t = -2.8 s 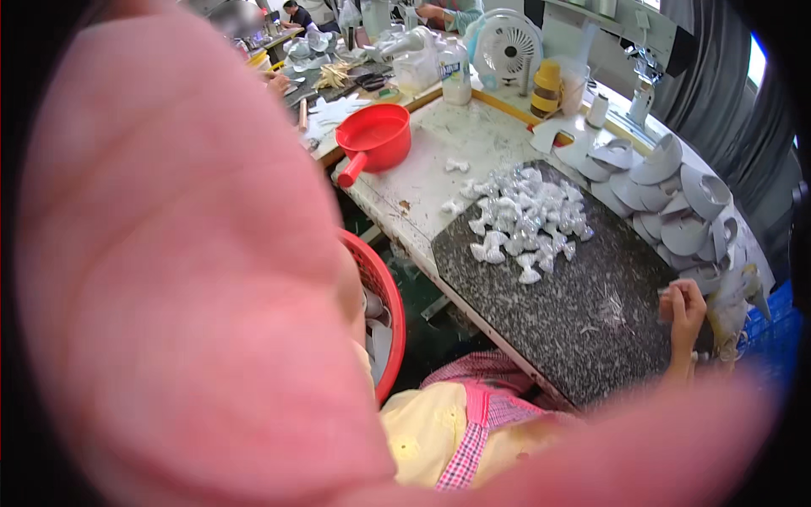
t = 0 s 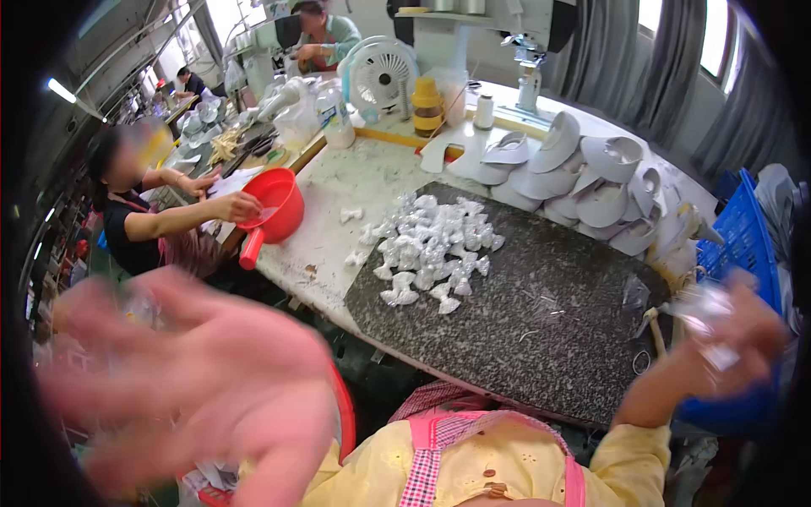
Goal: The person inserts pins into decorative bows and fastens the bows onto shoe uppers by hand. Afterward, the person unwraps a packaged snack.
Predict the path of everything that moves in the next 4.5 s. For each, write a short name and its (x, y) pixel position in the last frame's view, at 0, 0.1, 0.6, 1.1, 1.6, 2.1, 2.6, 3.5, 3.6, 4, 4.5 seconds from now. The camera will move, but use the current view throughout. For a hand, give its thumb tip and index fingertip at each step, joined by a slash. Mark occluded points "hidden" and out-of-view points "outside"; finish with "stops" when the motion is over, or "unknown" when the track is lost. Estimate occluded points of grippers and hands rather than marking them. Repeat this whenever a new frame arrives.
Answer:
orange snack in clear wrapper: (710, 327) (598, 275) (552, 267) (522, 288) (526, 307) (593, 283) (560, 313) outside outside hidden hidden
left hand: outside/(124, 414) (501, 343)/(474, 250) (544, 263)/(544, 252) (513, 274)/(509, 266) (499, 316)/(504, 306) (520, 392)/(524, 388) (537, 351)/(541, 320) outside/(665, 506) outside unknown
right hand: (709, 306)/(710, 302) (632, 237)/(622, 243) (577, 240)/(564, 236) (522, 271)/(523, 267) (531, 291)/(540, 291) (631, 259)/(633, 254) (590, 291)/(593, 286) outside unknown

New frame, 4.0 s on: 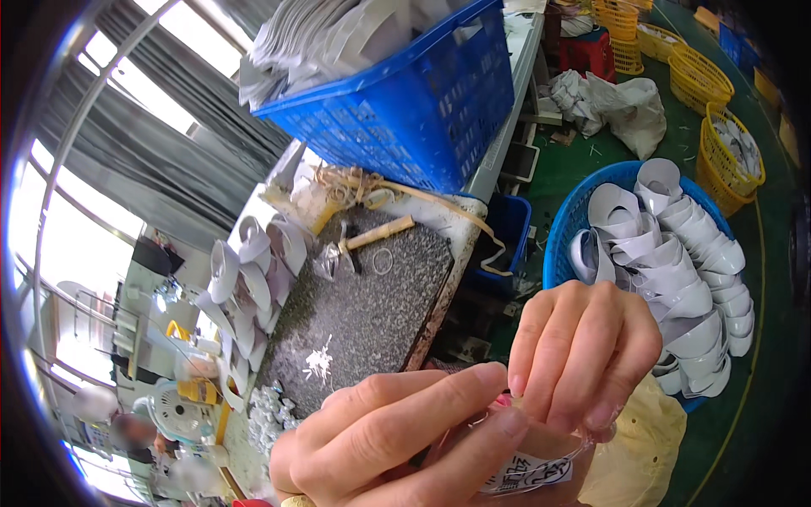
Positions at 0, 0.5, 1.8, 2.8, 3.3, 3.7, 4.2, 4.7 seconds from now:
orange snack in clear wrapper: (530, 469) (689, 414) (382, 366) (347, 393) (338, 385) (340, 378) stops
left hand: (530, 429)/(498, 414) (671, 384)/(714, 365) (382, 376)/(372, 360) (349, 400)/(340, 389) (340, 397)/(337, 388) (342, 390)/(341, 382) (346, 385)/(341, 374) (341, 383)/(340, 373)
right hand: (589, 443)/(582, 426) (706, 374)/(697, 369) (392, 316)/(387, 322) (354, 294)/(356, 294) stops

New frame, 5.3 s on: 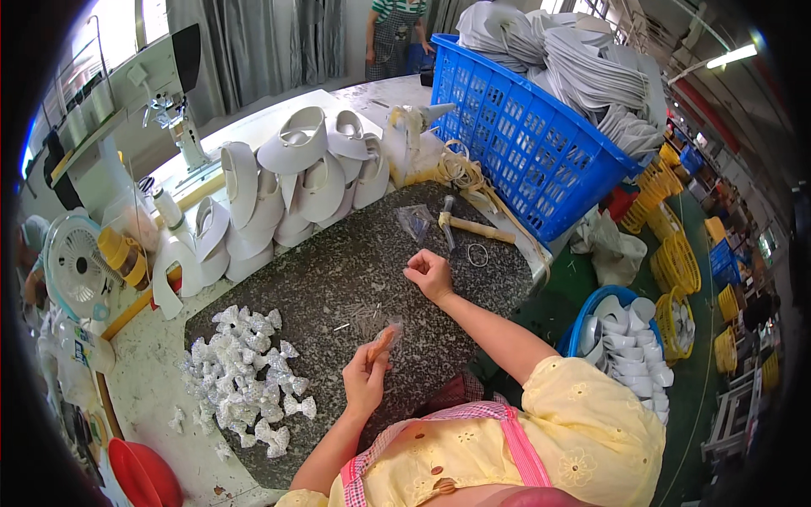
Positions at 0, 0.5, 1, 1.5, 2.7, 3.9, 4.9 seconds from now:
orange snack in clear wrapper: (384, 341) (381, 341) (374, 340) (378, 343) (408, 332) (412, 335) (417, 340)
left hand: (383, 352)/(383, 344) (378, 353)/(378, 345) (374, 352)/(377, 344) (376, 352)/(375, 344) (404, 345)/(399, 337) (408, 349)/(403, 342) (413, 355)/(407, 345)

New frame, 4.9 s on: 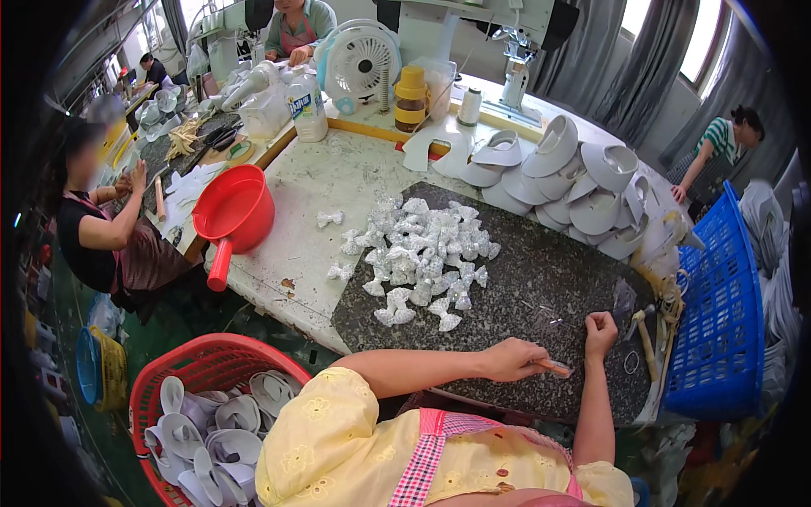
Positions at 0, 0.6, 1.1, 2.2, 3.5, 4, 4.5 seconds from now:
orange snack in clear wrapper: (555, 366) (553, 370) (553, 363) (540, 361) (644, 298) (634, 278) (631, 290)
left hand: (540, 372)/(545, 363) (536, 366)/(550, 358) (536, 363)/(547, 353) (527, 359)/(541, 351) (634, 309)/(634, 292) (615, 289)/(627, 268) (620, 293)/(629, 272)
right hand: (590, 317)/(591, 319) (590, 315)/(591, 318) (587, 316)/(591, 317) (578, 316)/(582, 316) (658, 326)/(665, 290) (668, 286)/(659, 260) (660, 291)/(659, 284)

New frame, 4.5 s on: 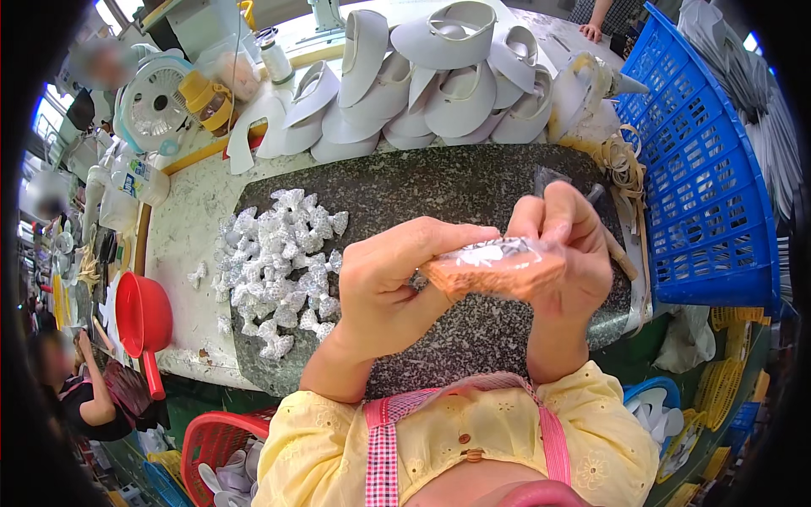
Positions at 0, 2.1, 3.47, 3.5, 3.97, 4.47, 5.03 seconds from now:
orange snack in clear wrapper: (494, 270) (472, 360) (506, 366) stops
left hand: (478, 274)/(484, 233) (469, 366)/(474, 315) (497, 381)/(501, 330) (497, 382)/(502, 329) (491, 374)/(508, 336) (499, 385)/(504, 332) (494, 372)/(510, 337)
right hand: (561, 258)/(558, 236) (489, 355)/(529, 317) (486, 356)/(526, 322) (485, 357)/(526, 323) (490, 354)/(525, 319) stops

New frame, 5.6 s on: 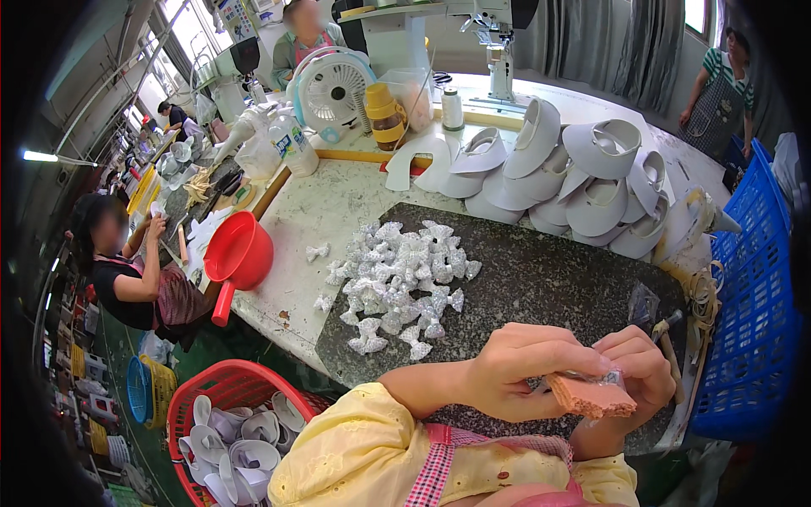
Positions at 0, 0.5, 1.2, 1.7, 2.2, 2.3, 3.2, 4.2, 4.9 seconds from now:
orange snack in clear wrapper: (592, 394) (591, 394) (591, 393) (591, 393) (592, 396) (593, 396) (588, 401) (578, 451) (574, 451)

